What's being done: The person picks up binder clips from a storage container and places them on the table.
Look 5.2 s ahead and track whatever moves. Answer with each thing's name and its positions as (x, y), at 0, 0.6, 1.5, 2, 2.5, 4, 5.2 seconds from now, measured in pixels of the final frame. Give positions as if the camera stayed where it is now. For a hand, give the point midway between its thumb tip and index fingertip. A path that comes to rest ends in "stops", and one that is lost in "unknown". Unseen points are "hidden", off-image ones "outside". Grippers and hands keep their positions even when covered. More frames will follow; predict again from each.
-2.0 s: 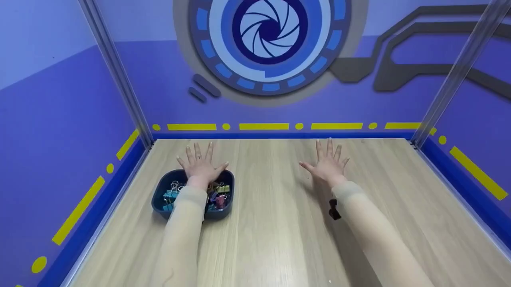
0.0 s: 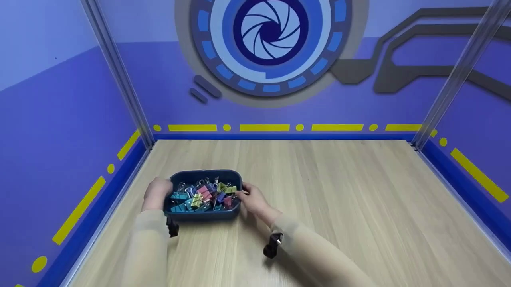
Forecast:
dark blue storage container: (203, 196) (229, 197) (270, 201) (275, 201) stops
yellow binder clip: (196, 201) (196, 201) (196, 201) (196, 201) (196, 201) (196, 201) (267, 202)
right hand: (240, 190) (267, 190) (307, 196) (314, 196) (315, 196) (315, 189) (274, 207)

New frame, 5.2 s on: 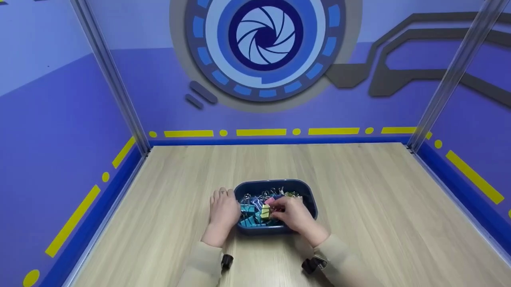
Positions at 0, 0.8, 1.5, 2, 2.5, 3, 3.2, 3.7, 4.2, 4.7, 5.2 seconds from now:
yellow binder clip: (266, 212) (266, 206) (285, 192) (322, 182) (333, 190) (329, 195) stops
right hand: (273, 213) (274, 206) (294, 192) (331, 182) (341, 189) (336, 193) (335, 193) (335, 192) (337, 187) (327, 181) (297, 192)

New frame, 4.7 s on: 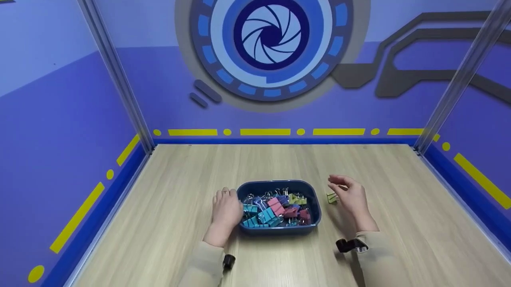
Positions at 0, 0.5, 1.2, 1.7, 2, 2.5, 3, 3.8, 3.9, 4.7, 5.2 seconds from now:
large pink binder clip: (275, 206) (275, 206) (275, 206) (275, 205) (274, 202) (273, 197) (290, 188) (322, 175) (328, 174) (354, 188) (353, 195)
right hand: (331, 183) (301, 193) (286, 202) (284, 201) (285, 199) (286, 196) (302, 189) (336, 177) (342, 176) (368, 184) (366, 189)

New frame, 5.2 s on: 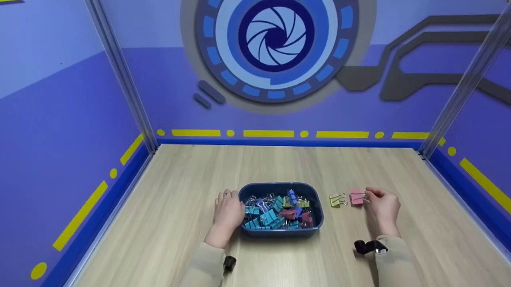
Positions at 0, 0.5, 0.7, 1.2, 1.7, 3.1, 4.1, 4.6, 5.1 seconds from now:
blue binder clip: (292, 197) (292, 197) (292, 197) (292, 197) (292, 197) (276, 210) (274, 211) (274, 211) (274, 205)
right hand: (369, 193) (366, 192) (366, 191) (356, 182) (328, 186) (286, 201) (282, 212) (281, 210) (282, 205)

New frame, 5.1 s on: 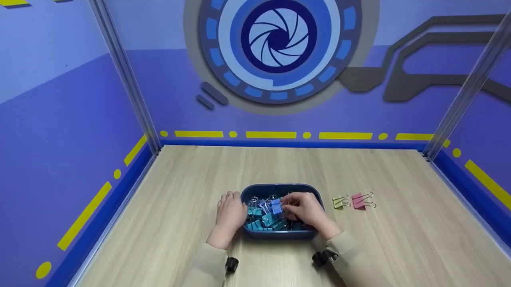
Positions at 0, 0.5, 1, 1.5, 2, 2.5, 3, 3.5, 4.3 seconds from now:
blue binder clip: (276, 206) (279, 202) (305, 193) (360, 179) (386, 191) (382, 206) (377, 203) stops
right hand: (284, 207) (288, 203) (315, 194) (369, 181) (395, 192) (393, 203) (389, 200) (395, 196) (364, 183)

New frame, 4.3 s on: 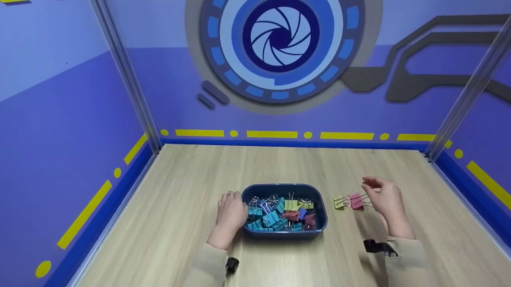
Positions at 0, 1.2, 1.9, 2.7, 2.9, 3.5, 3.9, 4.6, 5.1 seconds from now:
small pink binder clip: (291, 215) (291, 215) (290, 216) (287, 206) (290, 203) (315, 187) (353, 175) (403, 190) (400, 200)
right hand: (366, 184) (300, 211) (295, 219) (296, 208) (300, 205) (326, 190) (364, 179) (413, 194) (410, 206)

